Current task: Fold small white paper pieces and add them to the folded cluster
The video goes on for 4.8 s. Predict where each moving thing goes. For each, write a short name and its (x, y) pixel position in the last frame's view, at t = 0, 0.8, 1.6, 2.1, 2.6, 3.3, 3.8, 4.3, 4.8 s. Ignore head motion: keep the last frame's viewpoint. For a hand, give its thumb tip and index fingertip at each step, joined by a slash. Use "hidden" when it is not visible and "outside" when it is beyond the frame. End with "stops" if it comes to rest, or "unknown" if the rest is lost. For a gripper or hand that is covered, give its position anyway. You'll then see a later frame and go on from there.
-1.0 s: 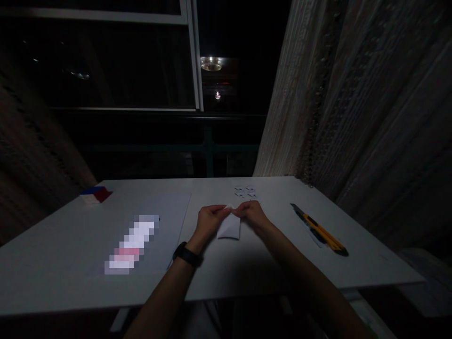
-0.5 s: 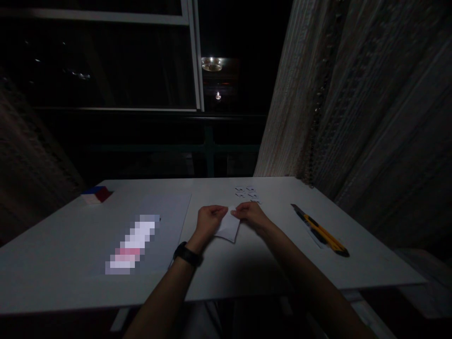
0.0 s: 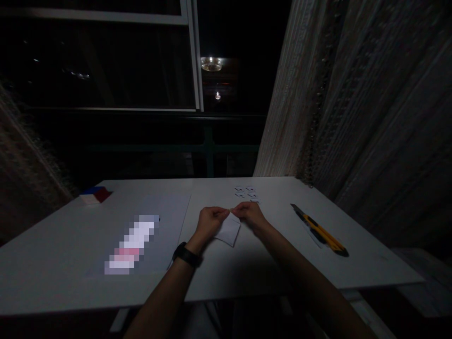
white folded paper: (228, 229) (228, 229) (233, 215) (231, 210) (233, 216) (232, 210) (231, 215) stops
left hand: (230, 212)/(230, 214) (231, 213)/(228, 214) (230, 212)/(224, 202) (230, 212)/(227, 203) (230, 207)/(231, 206) (229, 210)/(229, 210) (228, 209)/(229, 212) (228, 212)/(228, 211) (229, 211)/(226, 206)
right hand: (231, 212)/(235, 213) (231, 210)/(233, 211) (235, 209)/(237, 196) (238, 207)/(238, 196) (241, 206)/(240, 204) (238, 198)/(239, 205) (232, 206)/(235, 213) (232, 207)/(235, 213) (235, 206)/(231, 212)

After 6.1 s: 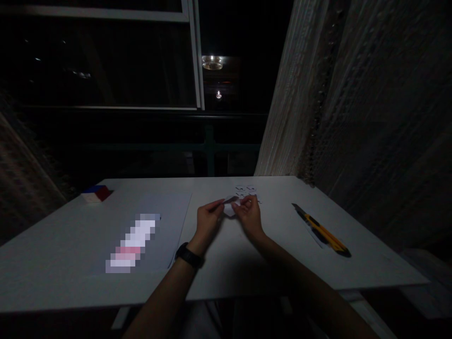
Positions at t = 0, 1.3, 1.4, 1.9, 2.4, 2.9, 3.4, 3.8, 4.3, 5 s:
white folded paper: (230, 207) (230, 208) (229, 208) (227, 210) (227, 212) (229, 215) stops
left hand: (226, 206)/(225, 200) (226, 205)/(226, 199) (226, 206)/(226, 200) (223, 205)/(223, 200) (228, 210)/(229, 203) stops
right hand: (233, 206)/(242, 201) (231, 208)/(234, 198) (230, 210)/(233, 198) (237, 203)/(231, 197) (235, 211)/(231, 201) (236, 213)/(232, 203) (239, 213)/(231, 203) (238, 213)/(231, 205) (235, 214)/(224, 207) (233, 215)/(224, 203)

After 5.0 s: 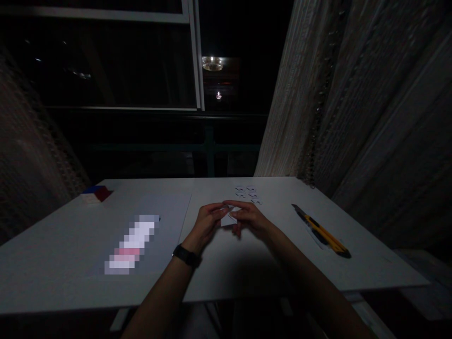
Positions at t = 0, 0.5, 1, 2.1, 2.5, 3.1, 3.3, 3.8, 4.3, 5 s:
right hand: (233, 215)/(223, 204) (237, 218)/(228, 216) (232, 212)/(227, 204) (230, 214)/(229, 214) (229, 213)/(228, 212) (227, 212)/(226, 212) (232, 204)/(228, 209) (231, 217)/(233, 211) (232, 212)/(232, 209) (229, 216)/(231, 205)

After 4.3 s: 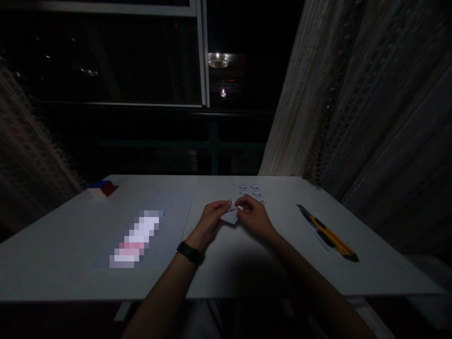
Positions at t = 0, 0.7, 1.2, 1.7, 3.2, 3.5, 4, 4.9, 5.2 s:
white folded paper: (230, 216) (233, 209) (232, 212) (233, 212) (237, 216) stops

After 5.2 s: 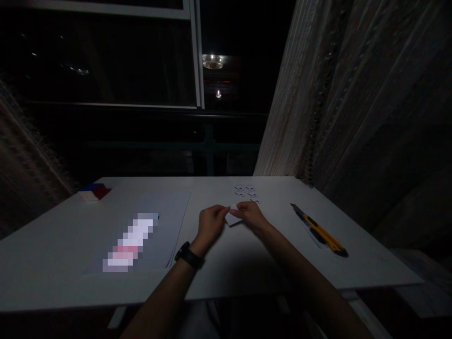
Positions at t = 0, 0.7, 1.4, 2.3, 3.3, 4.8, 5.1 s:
white folded paper: (234, 217) (234, 218) (230, 213) (226, 211) (229, 211) (235, 213) (235, 216)
left hand: (230, 208)/(229, 213) (230, 211)/(232, 209) (235, 213)/(228, 216) (226, 207)/(221, 199) (226, 209)/(230, 207) (235, 214)/(234, 221) (236, 217)/(235, 225)
right hand: (230, 212)/(235, 213) (232, 206)/(235, 210) (231, 205)/(233, 208) (225, 215)/(224, 203) (231, 209)/(229, 209) (231, 205)/(234, 209) (231, 207)/(233, 209)

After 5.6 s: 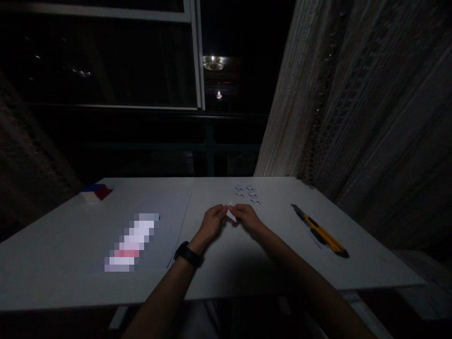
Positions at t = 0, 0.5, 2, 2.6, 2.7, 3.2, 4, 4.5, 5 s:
left hand: (228, 207)/(227, 218) (226, 206)/(222, 217) (222, 202)/(224, 209) (224, 203)/(228, 209) (226, 205)/(228, 212) (227, 210)/(226, 217) (226, 209)/(226, 216) (228, 211)/(228, 218) (223, 206)/(224, 214)
right hand: (229, 207)/(233, 217) (222, 220)/(227, 228) (223, 219)/(229, 222) (230, 210)/(238, 216) (232, 207)/(237, 214) (229, 208)/(234, 216) (231, 207)/(234, 213) (231, 207)/(234, 213) (239, 198)/(232, 207)

